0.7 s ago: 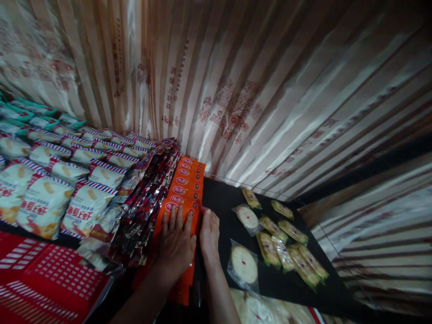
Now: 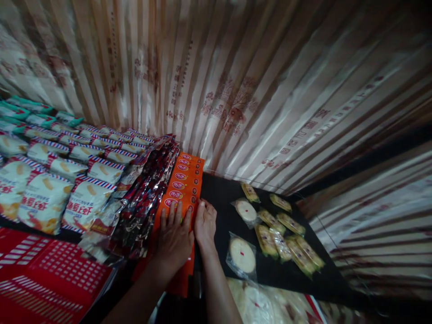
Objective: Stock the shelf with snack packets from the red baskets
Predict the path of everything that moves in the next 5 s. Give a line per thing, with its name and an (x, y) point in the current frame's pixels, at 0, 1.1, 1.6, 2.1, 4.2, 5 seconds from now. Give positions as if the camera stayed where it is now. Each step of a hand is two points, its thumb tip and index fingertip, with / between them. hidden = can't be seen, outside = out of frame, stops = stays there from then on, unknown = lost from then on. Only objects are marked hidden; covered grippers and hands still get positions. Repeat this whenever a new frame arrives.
left hand: (194, 229)/(191, 208) (193, 231)/(191, 210) (193, 228)/(190, 208) (193, 229)/(190, 208) (196, 217)/(192, 199) (196, 219)/(193, 203)
right hand: (203, 204)/(197, 201) (213, 207)/(204, 202) (217, 213)/(211, 203) (216, 212)/(212, 201) unknown

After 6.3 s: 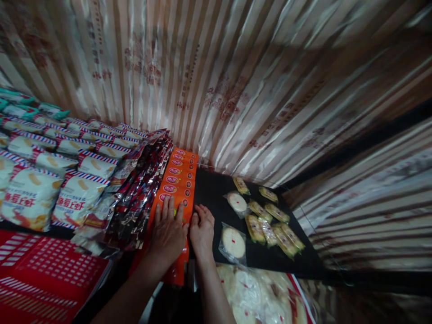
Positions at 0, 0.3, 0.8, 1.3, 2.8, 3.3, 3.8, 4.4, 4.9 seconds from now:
left hand: (187, 222)/(182, 203) (186, 222)/(183, 203) (187, 222)/(184, 203) (186, 222)/(184, 203) (188, 220)/(185, 204) (188, 218)/(187, 202) (186, 212)/(186, 201) (197, 239)/(205, 237) outside
right hand: (197, 215)/(194, 207) (197, 215)/(192, 207) (197, 215)/(192, 207) (196, 215)/(192, 208) (198, 214)/(193, 205) (200, 209)/(199, 199) (198, 204)/(198, 196) (212, 224)/(210, 211) (229, 276)/(224, 248)

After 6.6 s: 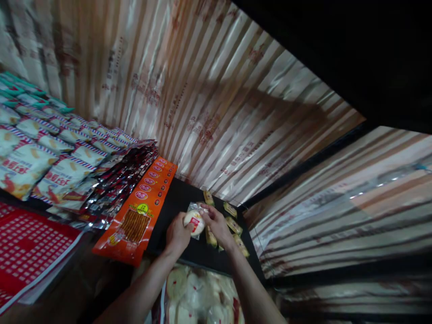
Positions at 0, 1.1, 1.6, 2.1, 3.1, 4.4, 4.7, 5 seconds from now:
round white rice cracker packet with red label: (194, 222) (184, 182) (182, 180) stops
left hand: (189, 225)/(188, 220) (187, 193)/(187, 190) (184, 188)/(185, 184) (186, 191)/(188, 188) outside (204, 312)/(203, 294) outside/(211, 301) outside/(222, 320)
right hand: (200, 213)/(199, 209) (188, 182)/(187, 182) (187, 181)/(186, 181) (192, 184)/(192, 182) outside unknown

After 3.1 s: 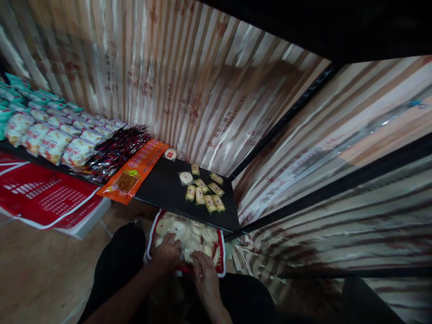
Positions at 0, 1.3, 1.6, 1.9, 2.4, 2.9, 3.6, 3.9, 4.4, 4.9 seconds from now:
round white rice cracker packet with red label: hidden hidden hidden (186, 241) (186, 239) (188, 217) (177, 201) (174, 185) (172, 162) (171, 156)
left hand: (175, 255)/(180, 245) (180, 240)/(183, 232) (180, 247)/(186, 234) (186, 249)/(185, 237) (179, 241)/(177, 238) (174, 227)/(180, 211) (174, 198)/(173, 198) (170, 185)/(169, 184) (167, 171)/(170, 162) (167, 164)/(170, 159)

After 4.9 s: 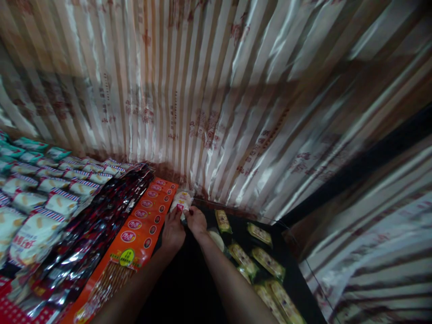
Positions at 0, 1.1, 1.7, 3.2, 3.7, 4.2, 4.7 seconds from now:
round white rice cracker packet with red label: hidden hidden hidden outside (181, 254) (177, 221) (179, 215)
left hand: (177, 224)/(181, 212) outside outside outside/(183, 305) (169, 284)/(177, 254) (169, 246)/(174, 227) (174, 237)/(176, 221)
right hand: (186, 210)/(186, 211) outside outside outside (188, 253)/(186, 251) (185, 222)/(184, 222) (188, 216)/(186, 215)

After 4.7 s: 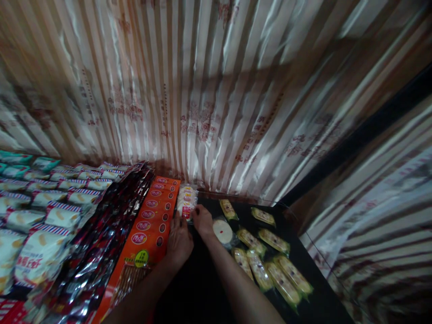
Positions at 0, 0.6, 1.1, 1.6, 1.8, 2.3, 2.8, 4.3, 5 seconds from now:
round white rice cracker packet with red label: hidden hidden hidden hidden hidden outside outside (186, 227) (188, 221)
left hand: (185, 233)/(184, 217) (191, 244)/(195, 229) outside outside outside outside outside (178, 225)/(176, 213) (185, 225)/(185, 215)
right hand: (195, 211)/(193, 210) (202, 223)/(198, 214) outside outside outside outside outside (188, 227)/(192, 232) (195, 242)/(196, 227)

